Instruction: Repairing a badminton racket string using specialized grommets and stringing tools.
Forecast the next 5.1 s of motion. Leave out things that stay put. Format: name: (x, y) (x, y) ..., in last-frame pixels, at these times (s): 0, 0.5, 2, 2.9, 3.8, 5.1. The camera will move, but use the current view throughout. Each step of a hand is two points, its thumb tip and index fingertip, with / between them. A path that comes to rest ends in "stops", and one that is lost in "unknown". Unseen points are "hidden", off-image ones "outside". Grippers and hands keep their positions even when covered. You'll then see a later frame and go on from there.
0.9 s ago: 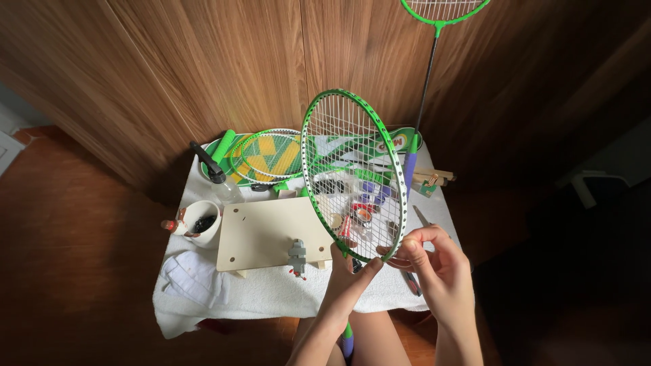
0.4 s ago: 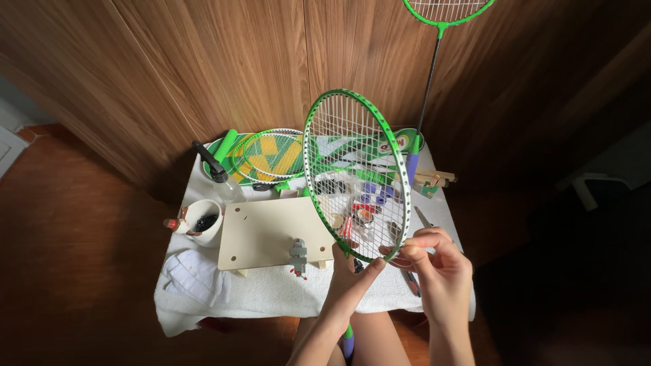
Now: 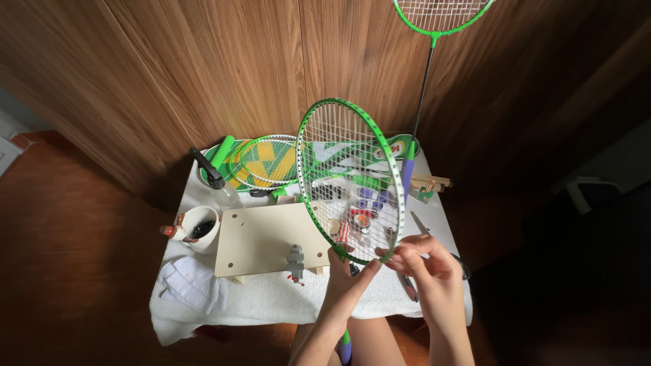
left hand: (376, 263)/(350, 236) (376, 259)/(349, 240) (385, 265)/(370, 242) (388, 266)/(372, 238) (378, 264)/(377, 241) (380, 266)/(376, 245)
right hand: (408, 249)/(401, 250) (406, 248)/(412, 235) (410, 237)/(406, 242) (399, 229)/(395, 230) (395, 258)/(399, 255) (390, 258)/(396, 251)

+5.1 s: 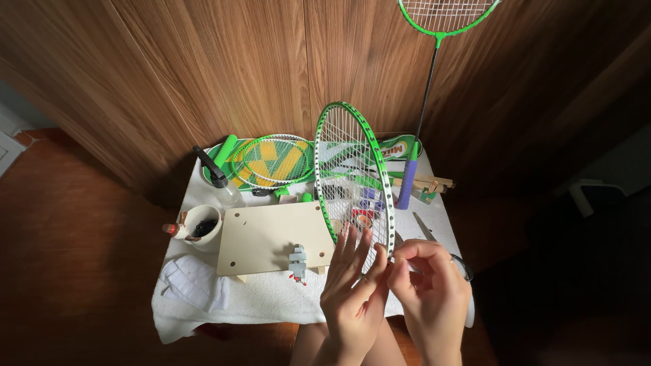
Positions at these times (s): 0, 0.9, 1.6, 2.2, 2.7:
left hand: (387, 268)/(384, 247) (382, 261)/(379, 244) (391, 261)/(384, 250) (389, 257)/(375, 261) (388, 258)/(373, 263)
right hand: (397, 261)/(403, 254) (390, 255)/(392, 246) (401, 239)/(399, 240) (394, 247)/(393, 239) (402, 244)/(402, 237)

